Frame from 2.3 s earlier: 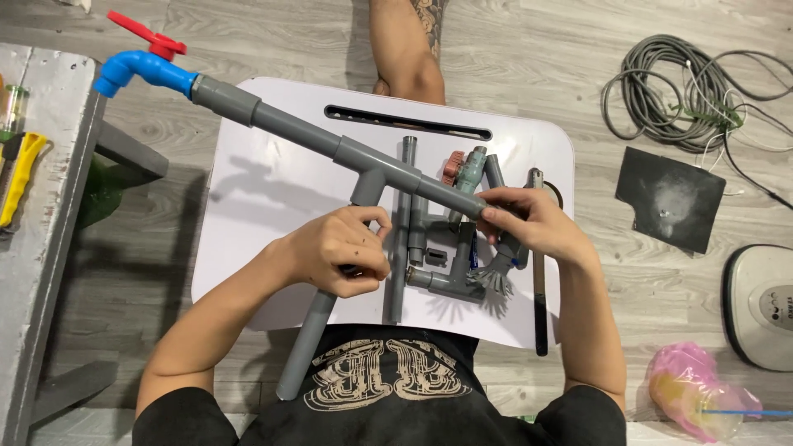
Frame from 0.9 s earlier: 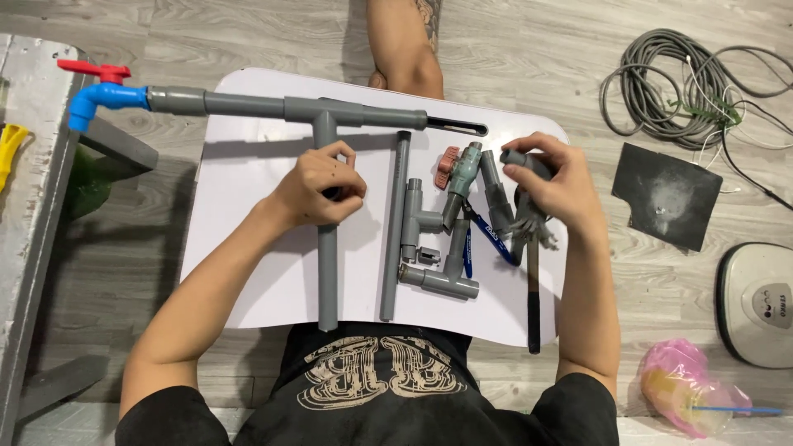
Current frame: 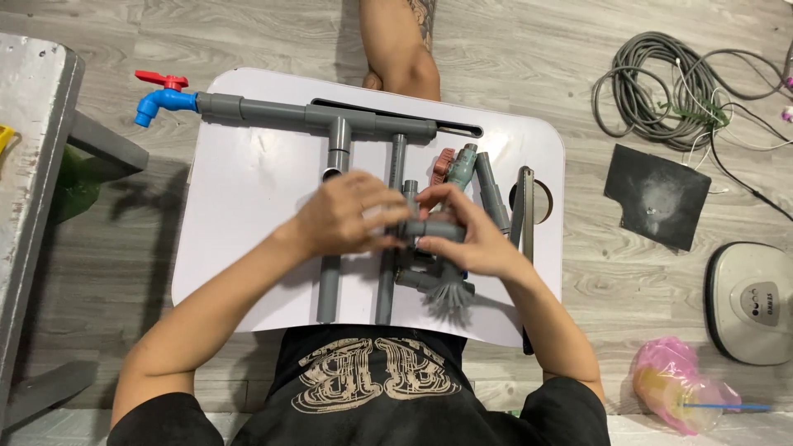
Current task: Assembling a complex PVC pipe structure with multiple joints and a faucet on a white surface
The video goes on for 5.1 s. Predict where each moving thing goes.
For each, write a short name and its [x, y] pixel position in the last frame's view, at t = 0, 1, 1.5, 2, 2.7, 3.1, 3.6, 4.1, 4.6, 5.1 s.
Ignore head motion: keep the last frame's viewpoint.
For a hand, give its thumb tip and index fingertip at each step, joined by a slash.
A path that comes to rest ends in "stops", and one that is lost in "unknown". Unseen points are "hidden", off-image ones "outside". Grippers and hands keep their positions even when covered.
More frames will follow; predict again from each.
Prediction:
gray PVC elbow with frayed end: [451, 254] [445, 247] [440, 250] [515, 186] [544, 164] [540, 168] stops
short gray PVC connector piece: [404, 228] [404, 225] [400, 227] [387, 202] [377, 193] [380, 192] [386, 192] [385, 194] [357, 216] [357, 216]
gray PVC tee fitting with pipe stubs: [410, 198] [410, 198] [410, 198] [410, 198] [410, 198] [410, 198] [410, 198] [410, 198] [416, 225] [400, 227]
left hand: [403, 234]/[408, 209] [419, 236]/[392, 216] [415, 241]/[391, 222] [395, 204]/[372, 191] [370, 196]/[370, 182] [363, 192]/[375, 177] [359, 191]/[376, 178] [367, 179]/[388, 159] [326, 146]/[323, 135] [351, 169]/[331, 123]
right hand: [416, 247]/[416, 198] [420, 222]/[408, 225] [418, 231]/[408, 226] [508, 156]/[498, 151] [548, 139]/[552, 136] [536, 146]/[547, 144] [565, 132]/[567, 133] [456, 195]/[456, 197] [421, 230]/[424, 221] [424, 228]/[428, 223]

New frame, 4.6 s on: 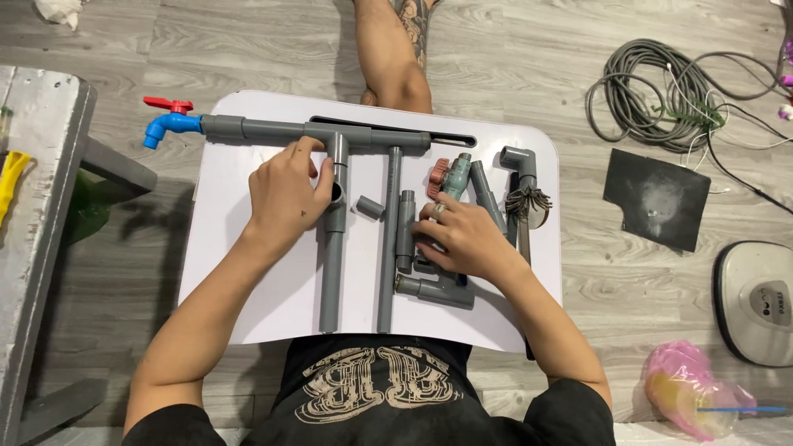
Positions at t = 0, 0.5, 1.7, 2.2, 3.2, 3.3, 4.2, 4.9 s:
gray PVC pipe assembly with blue faucet: [337, 142] [336, 143] [337, 144] [332, 141] [325, 137] [323, 149] [326, 157] [314, 179]
gray PVC tee fitting with pipe stubs: [406, 230] [399, 230] [458, 174] [476, 162] [487, 171] [488, 173] [476, 175] [453, 185]
left hand: [323, 161]/[319, 151] [347, 182]/[327, 139] [318, 148]/[332, 121] [315, 141]/[329, 118] [317, 135]/[313, 110] [308, 134]/[309, 120] [302, 139]/[310, 131] [310, 145]/[297, 166]
right hand: [418, 239]/[420, 230] [421, 237]/[425, 231] [462, 181]/[476, 158] [478, 170]/[492, 160] [491, 177]/[545, 156] [489, 176]/[541, 159] [474, 177]/[507, 166] [449, 191]/[479, 177]

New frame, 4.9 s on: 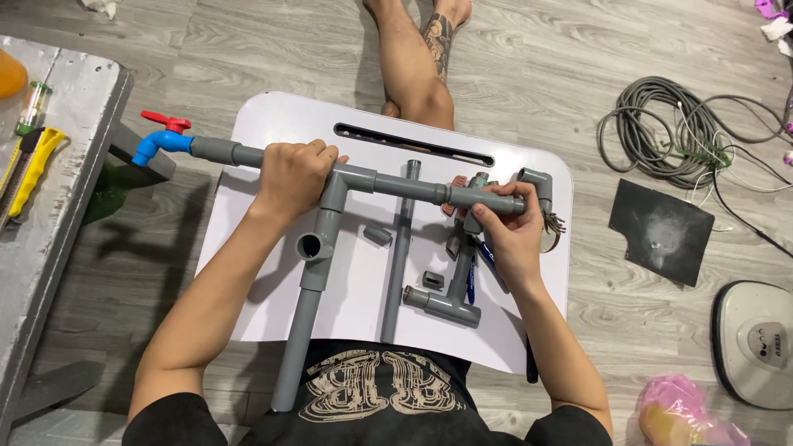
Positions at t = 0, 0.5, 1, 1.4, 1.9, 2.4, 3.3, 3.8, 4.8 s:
gray PVC pipe assembly with blue faucet: [337, 182] [339, 187] [340, 186] [338, 185] [338, 187] [342, 190] [347, 196] [345, 196] [318, 147]
gray PVC tee fitting with pipe stubs: [481, 199] [480, 200] [482, 199] [482, 201] [480, 201] [474, 208] [472, 216] [471, 216] [453, 112]
left hand: [338, 149]/[323, 167] [331, 153]/[321, 174] [330, 155]/[322, 176] [329, 153]/[320, 174] [330, 153]/[318, 176] [334, 159]/[323, 180] [334, 169]/[334, 181] [334, 171]/[336, 180] [301, 139]/[304, 145]
right hand: [470, 205]/[501, 194] [471, 205]/[499, 193] [489, 200]/[504, 191] [491, 214]/[490, 195] [493, 211]/[488, 194] [498, 199]/[477, 186] [472, 209]/[466, 191] [472, 211]/[467, 188] [448, 218]/[446, 214]

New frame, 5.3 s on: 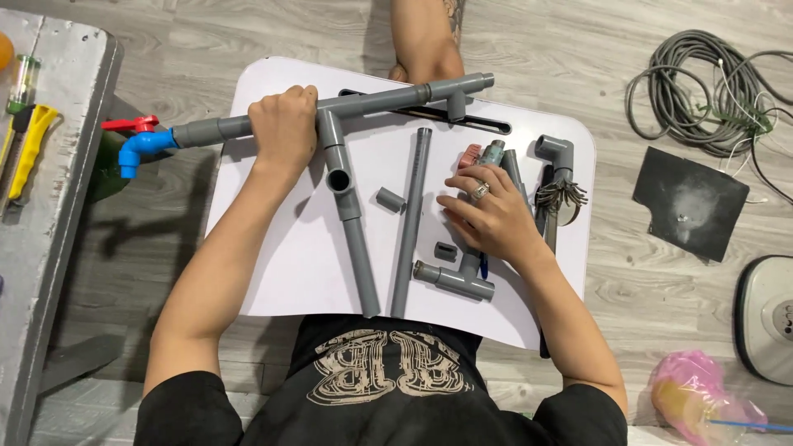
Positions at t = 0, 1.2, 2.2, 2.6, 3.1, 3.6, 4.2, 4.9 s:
gray PVC pipe assembly with blue faucet: [326, 116] [343, 108] [347, 104] [350, 105] stops
gray PVC tee fitting with pipe stubs: [456, 88] [473, 116] [475, 118] [476, 117] [479, 121] stops
green valve with reddish handle: [486, 162] [486, 162] [473, 186] stops
left hand: [300, 100]/[305, 111] [324, 102]/[348, 83] [360, 118]/[353, 84] [364, 116]/[357, 85] [365, 118]/[361, 88] [368, 117]/[365, 90] [367, 115]/[364, 87] [335, 104]/[356, 80]
right hand: [441, 203]/[442, 201] [450, 204]/[447, 195] [446, 197]/[460, 157] [444, 198]/[457, 159] [446, 196]/[460, 154] [447, 184]/[466, 136] [448, 181]/[473, 139] [457, 180]/[477, 137]

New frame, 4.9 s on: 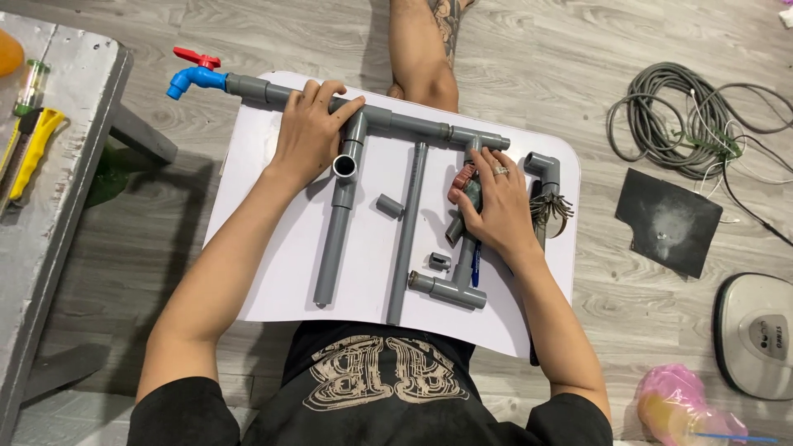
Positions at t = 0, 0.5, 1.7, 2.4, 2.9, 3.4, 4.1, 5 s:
gray PVC pipe assembly with blue faucet: [357, 121] [356, 121] [348, 159] [352, 164] [356, 166] [356, 167] [351, 154] [351, 131]
gray PVC tee fitting with pipe stubs: [476, 140] [480, 133] [475, 190] [473, 193] [473, 196] [473, 197] [482, 182] [475, 144]
left hand: [339, 119]/[359, 97] [337, 125]/[357, 97] [341, 119]/[335, 143] [348, 129]/[340, 150] [353, 129]/[343, 150] [353, 131]/[344, 152] [348, 120]/[341, 139] [332, 123]/[342, 108]
right hand: [455, 193]/[474, 152] [459, 192]/[477, 145] [471, 189]/[472, 167] [467, 197]/[466, 174] [467, 195]/[462, 176] [463, 198]/[461, 179] [467, 187]/[478, 157] [459, 195]/[466, 159]

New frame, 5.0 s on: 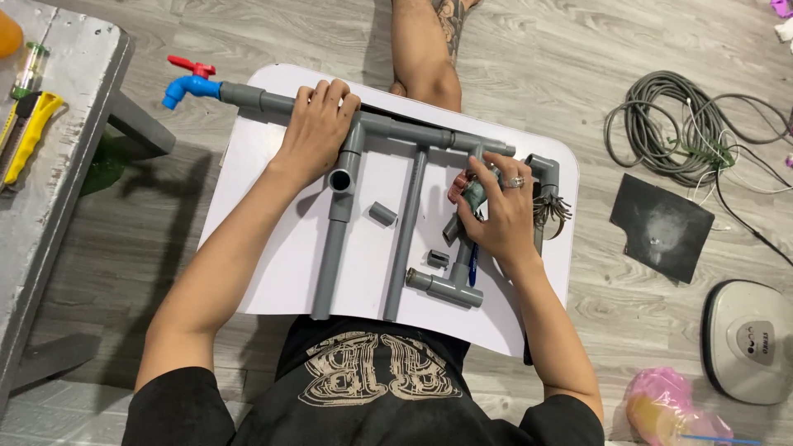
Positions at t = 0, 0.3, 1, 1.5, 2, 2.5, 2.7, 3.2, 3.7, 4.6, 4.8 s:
gray PVC pipe assembly with blue faucet: [356, 128] [352, 121] [358, 120] [365, 120] stops
gray PVC tee fitting with pipe stubs: [478, 145] [471, 124] [476, 132] [481, 144] [486, 141] stops
gray PVC pipe with stepped reducer: hidden hidden hidden hidden hidden [493, 190] [501, 191] [514, 195] [512, 193] [467, 200] [461, 205]
green valve with reddish handle: [472, 195] [473, 191] [476, 193] [481, 193] [476, 202] [469, 211] stops
left hand: [336, 119]/[348, 104] [329, 117]/[354, 105] [366, 144]/[356, 106] [365, 132]/[358, 111] [365, 114]/[370, 126] [408, 203]/[400, 202] [405, 208]/[395, 204] [404, 195]/[398, 196] [413, 198]/[409, 178] [425, 215]/[422, 181] [423, 213]/[422, 188]
right hand: [462, 196]/[471, 160] [464, 196]/[471, 159] [468, 195]/[474, 161] [470, 193]/[477, 165] [462, 203]/[470, 177] [493, 199]/[490, 168] [496, 194]/[499, 163] [496, 184]/[512, 169] [514, 189]/[545, 187] [474, 204]/[485, 190] [467, 211]/[478, 198]

